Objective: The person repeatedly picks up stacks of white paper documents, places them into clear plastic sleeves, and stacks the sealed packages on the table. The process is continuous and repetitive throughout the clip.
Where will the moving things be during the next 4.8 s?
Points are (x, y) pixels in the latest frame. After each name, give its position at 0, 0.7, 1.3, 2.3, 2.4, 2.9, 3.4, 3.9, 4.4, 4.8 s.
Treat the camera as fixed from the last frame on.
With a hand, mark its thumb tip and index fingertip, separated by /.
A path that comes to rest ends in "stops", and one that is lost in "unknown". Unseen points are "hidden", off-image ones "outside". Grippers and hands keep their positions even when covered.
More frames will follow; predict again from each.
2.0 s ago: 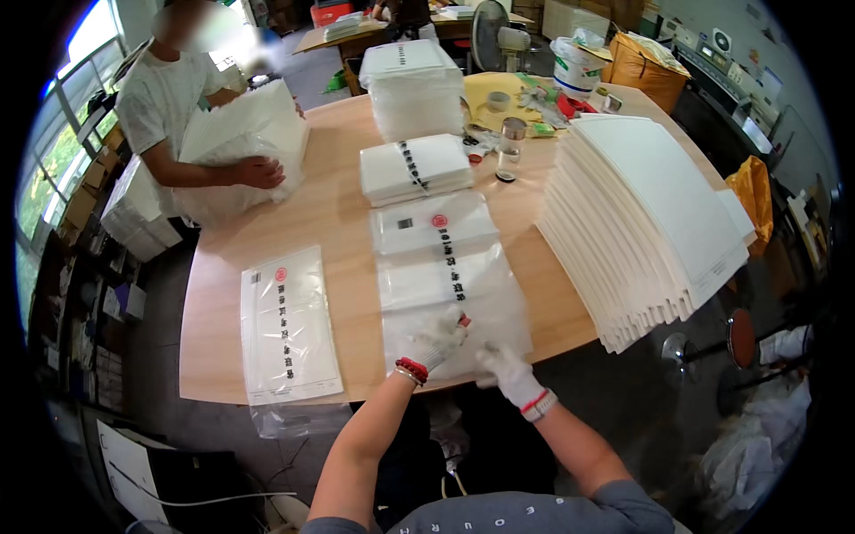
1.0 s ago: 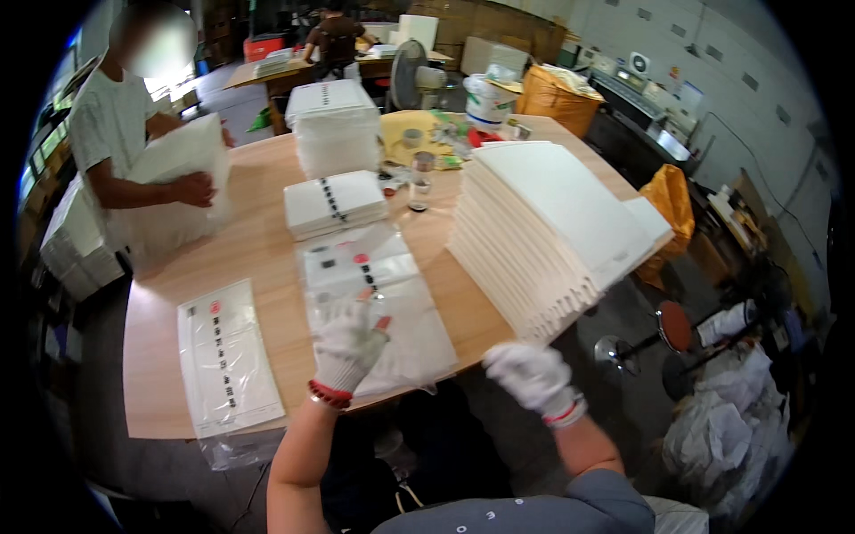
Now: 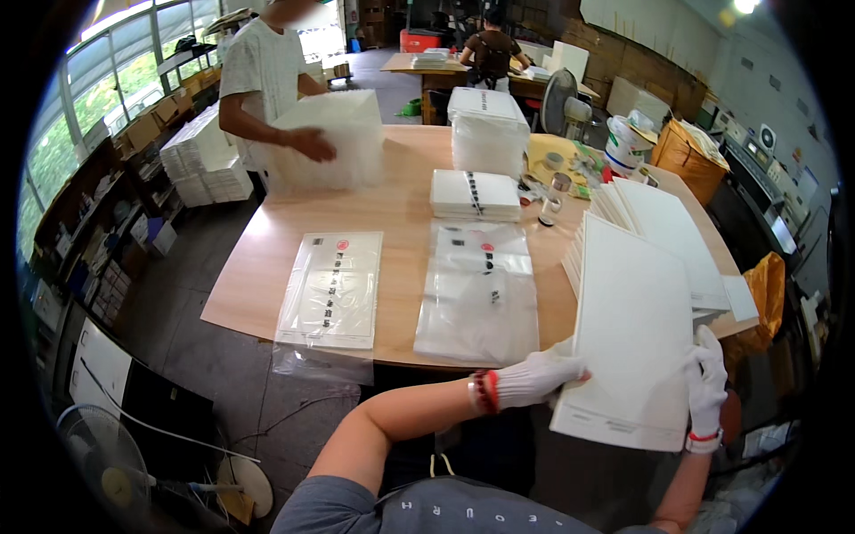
clear printed plastic sleeve: (481, 296) (482, 287) (483, 301) (454, 384) (467, 380) (329, 286) (340, 285) stops
bundle of white paper sheets: (632, 334) (524, 346) (482, 367) (453, 383) (466, 380) (329, 286) (342, 281) stops
clear printed plastic sleeve: hidden hidden hidden (476, 283) (476, 283) (476, 283) (476, 283) (491, 280) (494, 277) (491, 293)
left hand: (584, 374)/(590, 357) (490, 286)/(489, 278) (453, 358)/(457, 342) (429, 455)/(430, 455) (437, 458)/(435, 455) (283, 342)/(282, 338) (456, 376)/(457, 370) (494, 323)/(492, 319) (507, 274)/(510, 269) (495, 301)/(495, 275)
right hand: (687, 365)/(681, 362) (546, 407)/(550, 393) (534, 361)/(545, 339) (538, 457)/(530, 449) (517, 445)/(505, 438) (363, 362)/(360, 361) (471, 405)/(466, 403) (502, 337)/(496, 336) (487, 309)/(498, 297) (563, 355)/(562, 350)

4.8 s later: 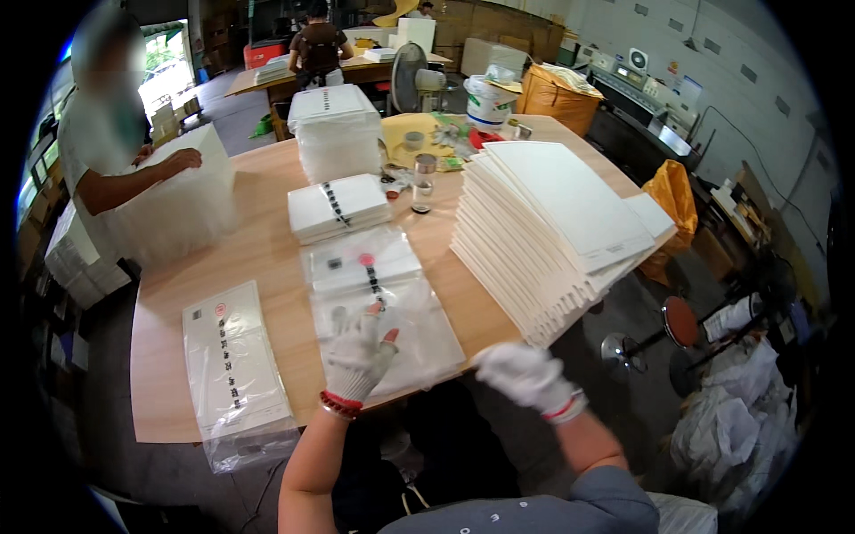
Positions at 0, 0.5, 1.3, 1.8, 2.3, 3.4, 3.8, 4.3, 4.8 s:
clear printed plastic sleeve: (383, 322) (383, 322) (383, 322) (370, 304) (380, 310) (394, 424) (256, 369) (234, 358) (234, 358)
bundle of white paper sheets: (568, 200) (576, 192) (552, 308) (458, 369) (408, 369) (392, 420) (254, 359) (234, 353) (234, 353)
left hand: (389, 334)/(377, 307) (501, 372)/(500, 349) (491, 418)/(489, 371) (412, 307)/(418, 298) (361, 359)/(359, 340) (376, 518)/(380, 518) (224, 471)/(237, 473) (336, 414)/(329, 399) (403, 342)/(399, 338)
right hand: (488, 368)/(485, 363) (619, 233)/(618, 231) (519, 390)/(537, 359) (485, 400)/(491, 385) (447, 327)/(451, 309) (511, 484)/(496, 476) (338, 413)/(327, 408) (368, 446)/(364, 445) (418, 362)/(411, 360)

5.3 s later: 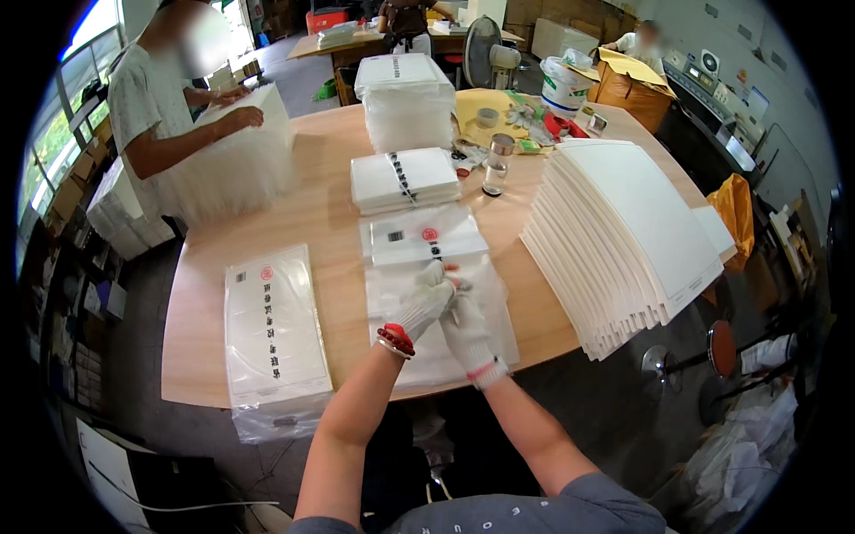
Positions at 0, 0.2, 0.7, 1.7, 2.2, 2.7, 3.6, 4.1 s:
clear printed plastic sleeve: (437, 296) (442, 304) (445, 313) (445, 313) (441, 295) (437, 330) (428, 418) (274, 328)
bundle of white paper sheets: (644, 216) (644, 216) (659, 218) (596, 335) (472, 379) (452, 411) (428, 419) (273, 325)
left hand: (452, 279)/(455, 269) (462, 296)/(459, 273) (496, 362)/(501, 330) (493, 364)/(474, 313) (506, 381)/(510, 355) (387, 398)/(382, 395) (415, 506)/(411, 507) (243, 408)/(248, 405)
right hand: (443, 328)/(448, 314) (438, 351)/(439, 340) (674, 296)/(685, 276) (568, 406)/(584, 385) (521, 371)/(534, 352) (507, 387)/(514, 348) (486, 480)/(481, 463) (331, 401)/(331, 403)

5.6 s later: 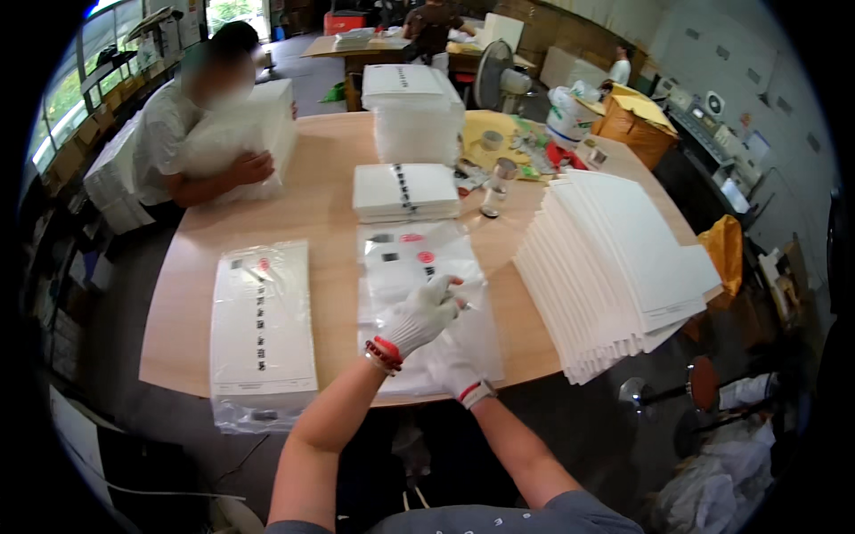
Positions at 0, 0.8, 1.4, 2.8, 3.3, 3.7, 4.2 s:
clear printed plastic sleeve: (430, 311) (422, 334) (422, 334) (437, 326) (430, 437) (413, 435) (258, 331)
bundle of white paper sheets: (635, 244) (636, 253) (583, 363) (442, 398) (430, 438) (413, 429) (257, 326)
left hand: (451, 303)/(457, 285) (567, 386)/(568, 372) (522, 474)/(542, 428) (388, 381)/(384, 368) (389, 532)/(392, 511) (391, 516)/(391, 516) (217, 391)/(220, 386)
right hand: (426, 346)/(430, 327) (659, 329)/(654, 320) (545, 425)/(561, 397) (501, 385)/(514, 350) (489, 521)/(482, 504) (528, 469)/(511, 466) (311, 409)/(306, 405)

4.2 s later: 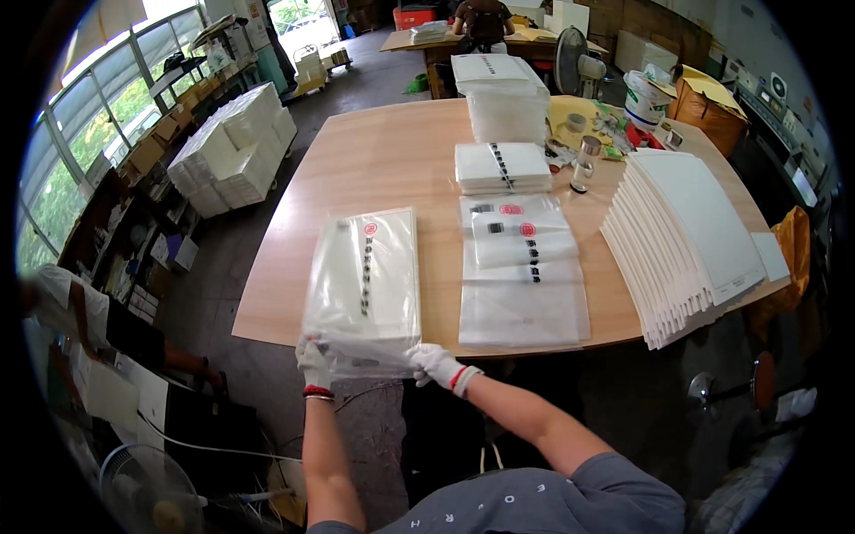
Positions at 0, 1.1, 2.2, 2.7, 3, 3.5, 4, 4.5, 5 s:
clear printed plastic sleeve: (522, 278) (527, 275) (540, 280) (540, 280) (540, 280) (523, 270) (517, 257) (510, 262) (523, 367)
bundle of white paper sheets: (697, 222) (697, 222) (714, 216) (672, 320) (664, 294) (576, 326) (527, 332) (518, 336) (523, 380)
left hand: (316, 341)/(320, 337) (521, 277)/(515, 279) (589, 334)/(598, 317) (615, 368)/(624, 336) (600, 394)/(611, 341) (549, 254)/(553, 253) (531, 323)/(538, 307) (469, 317)/(468, 300) (466, 445)/(467, 437)
right hand: (410, 358)/(405, 355) (545, 318)/(548, 321) (725, 289)/(728, 269) (722, 343)/(718, 336) (620, 369)/(630, 347) (599, 373)/(606, 368) (565, 304)/(584, 273) (563, 299)/(567, 281) (573, 444)/(588, 408)

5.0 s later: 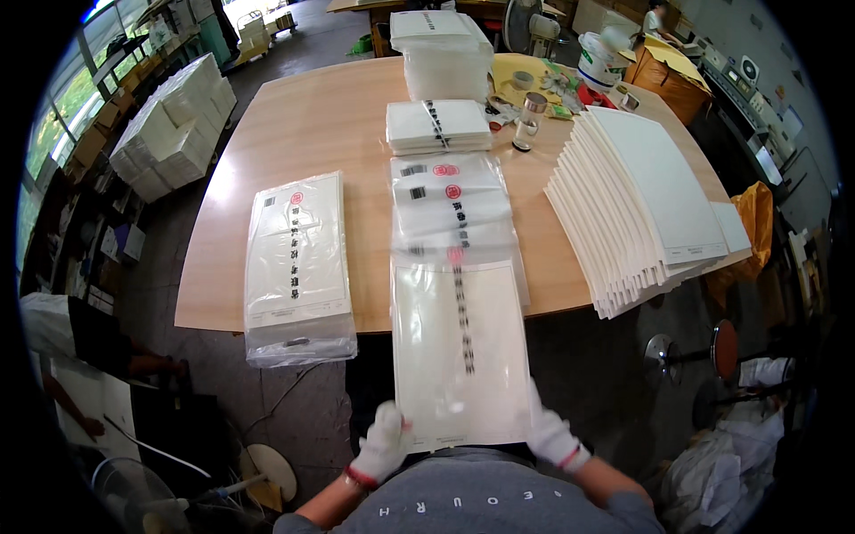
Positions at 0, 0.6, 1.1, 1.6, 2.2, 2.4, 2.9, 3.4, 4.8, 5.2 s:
clear printed plastic sleeve: (461, 340) (451, 351) (298, 254) stops
bundle of white paper sheets: (461, 355) (452, 345) (298, 248) stops
clear printed plastic sleeve: (454, 232) (454, 232) (454, 232) (455, 238) (465, 238) (465, 239) (468, 252) (468, 252) (458, 240) (459, 269)
bundle of white paper sheets: (659, 180) (659, 180) (659, 180) (659, 180) (659, 180) (659, 180) (659, 180) (662, 193) (471, 317) (467, 352)
left hand: (408, 423)/(408, 414) (418, 436)/(413, 433) (250, 332)/(251, 329) (474, 286)/(469, 277) (443, 221)/(447, 222) (475, 216)/(477, 209) (476, 242)/(473, 205) (604, 299)/(609, 295) (436, 295)/(441, 278) (410, 351)/(404, 344)
right hand: (522, 420)/(535, 382) (509, 393)/(497, 382) (350, 331)/(350, 333) (493, 356)/(488, 351) (504, 286)/(519, 273) (475, 257)/(478, 239) (632, 280)/(640, 261) (666, 271)/(669, 261) (520, 286)/(534, 264) (521, 341)/(534, 307)

